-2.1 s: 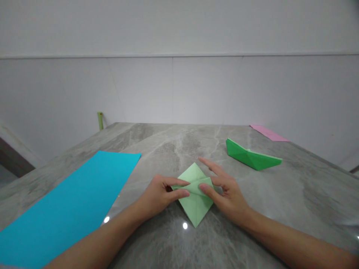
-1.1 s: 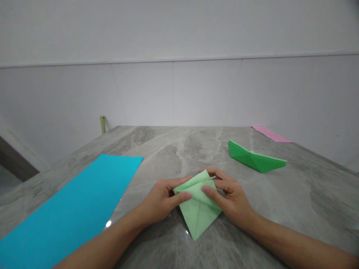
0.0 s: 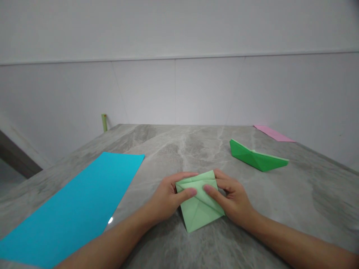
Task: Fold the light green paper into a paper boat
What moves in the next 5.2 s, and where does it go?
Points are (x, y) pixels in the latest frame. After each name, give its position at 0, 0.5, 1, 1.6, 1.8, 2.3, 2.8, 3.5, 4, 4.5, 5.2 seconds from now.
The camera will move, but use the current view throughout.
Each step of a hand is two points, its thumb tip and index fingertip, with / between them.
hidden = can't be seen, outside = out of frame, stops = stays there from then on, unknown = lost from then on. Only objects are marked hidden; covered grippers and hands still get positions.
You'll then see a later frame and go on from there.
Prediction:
light green folded paper: (200, 200) (200, 200) (201, 200) (204, 202) (203, 202) (201, 200) (202, 202) (204, 202) (202, 201) (201, 205) (202, 222)
left hand: (197, 191)/(198, 178) (192, 183)/(197, 182) (192, 184)/(195, 175) (191, 185)/(186, 188) (191, 184)/(184, 186) (193, 186)/(194, 180) (193, 185)/(195, 181) (191, 184)/(196, 184) (193, 187)/(195, 182) (195, 192)/(196, 201) (200, 198)/(193, 215)
right hand: (206, 187)/(206, 199) (207, 185)/(209, 200) (208, 183)/(208, 198) (210, 181)/(212, 196) (210, 182)/(216, 197) (211, 183)/(210, 193) (212, 183)/(212, 196) (212, 182)/(221, 200) (211, 184)/(213, 198) (208, 186)/(210, 191) (203, 192)/(208, 193)

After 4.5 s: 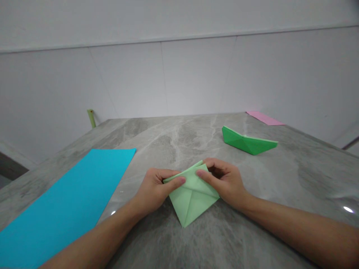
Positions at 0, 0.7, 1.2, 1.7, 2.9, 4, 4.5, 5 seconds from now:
light green folded paper: (191, 192) (193, 207) (186, 183) (183, 174) (192, 179) (182, 191) (185, 198) (182, 191)
left hand: (185, 180)/(187, 188) (190, 185)/(184, 202) (180, 169)/(179, 179) (175, 165)/(179, 165) (187, 179)/(186, 195) (186, 178)/(187, 181) (186, 182)/(184, 193) (179, 171)/(175, 187)
right hand: (198, 173)/(201, 177) (193, 179)/(198, 180) (197, 169)/(200, 175) (197, 169)/(194, 157) (200, 169)/(195, 151) (192, 181)/(193, 182) (192, 180)/(199, 185) (197, 171)/(196, 170)

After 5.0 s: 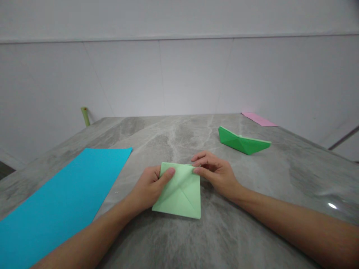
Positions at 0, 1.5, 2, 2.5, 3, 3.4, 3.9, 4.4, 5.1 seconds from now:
light green folded paper: (178, 191) (181, 185) (183, 187) (187, 184) (190, 178) (191, 180) stops
left hand: (176, 171)/(172, 186) (174, 171)/(169, 186) (177, 171)/(178, 184) (184, 176)/(186, 183) (185, 182)/(188, 179) (185, 183)/(189, 184) (185, 184)/(186, 189) (182, 173)/(182, 183) (179, 167)/(177, 179)
right hand: (194, 171)/(193, 169) (193, 174)/(190, 166) (192, 171)/(193, 175) (193, 167)/(196, 173) (195, 164)/(196, 168) (192, 168)/(191, 173) (190, 171)/(191, 176) (189, 175)/(189, 178) (187, 178)/(186, 173)

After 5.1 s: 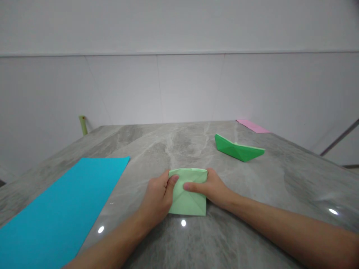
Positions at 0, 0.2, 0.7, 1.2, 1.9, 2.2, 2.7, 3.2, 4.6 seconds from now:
light green folded paper: (187, 192) (187, 190) (187, 191) (183, 187) (175, 188) (173, 184) (178, 187) (184, 191) (183, 196)
left hand: (177, 177)/(174, 189) (184, 181)/(183, 182) (185, 186)/(184, 182) (182, 185)/(180, 182) (169, 182)/(163, 190) (166, 181)/(161, 189) (173, 180)/(176, 177) (181, 192)/(184, 187) (185, 188)/(183, 191)
right hand: (184, 188)/(184, 183) (185, 186)/(184, 181) (190, 176)/(191, 184) (195, 170)/(195, 176) (196, 173)/(195, 177) (193, 170)/(193, 174) (203, 167)/(199, 176) (197, 172)/(197, 185) (189, 184)/(187, 189)

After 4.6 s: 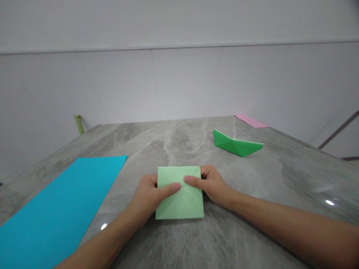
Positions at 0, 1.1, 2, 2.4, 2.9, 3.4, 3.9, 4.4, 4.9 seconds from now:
light green folded paper: (179, 193) (187, 180) (183, 191) (184, 189) (184, 190) (179, 190) (176, 178) (171, 171) (175, 167)
left hand: (182, 185)/(181, 187) (184, 188)/(183, 186) (186, 188)/(185, 188) (187, 188)/(186, 184) (186, 188)/(187, 185) (181, 189)/(181, 188) (170, 177)/(169, 182) (156, 165)/(160, 170) (155, 160)/(159, 157)
right hand: (185, 181)/(184, 186) (189, 171)/(187, 172) (183, 186)/(179, 180) (183, 186)/(179, 178) (184, 185)/(181, 181) (188, 175)/(190, 182) (193, 165)/(200, 179) (191, 168)/(197, 181) (193, 167)/(186, 161)

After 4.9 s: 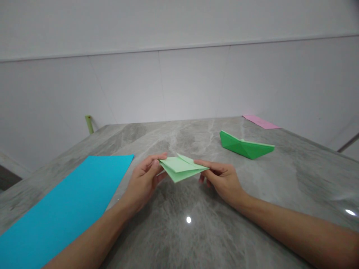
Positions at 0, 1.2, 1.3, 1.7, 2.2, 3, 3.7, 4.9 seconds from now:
light green folded paper: (182, 167) (185, 182) (185, 181) (186, 181) (180, 189) (178, 193) (176, 192) (188, 189)
left hand: (162, 160)/(166, 157) (182, 182)/(188, 175) (182, 181)/(188, 175) (181, 176)/(186, 177) (182, 177)/(186, 176) (173, 168)/(183, 168) (184, 182)/(188, 177) (189, 188)/(185, 203)
right hand: (200, 169)/(193, 162) (193, 181)/(192, 190) (193, 180)/(194, 190) (193, 178)/(193, 187) (201, 196)/(176, 175) (199, 196)/(172, 181) (192, 202)/(170, 184) (192, 183)/(181, 164)

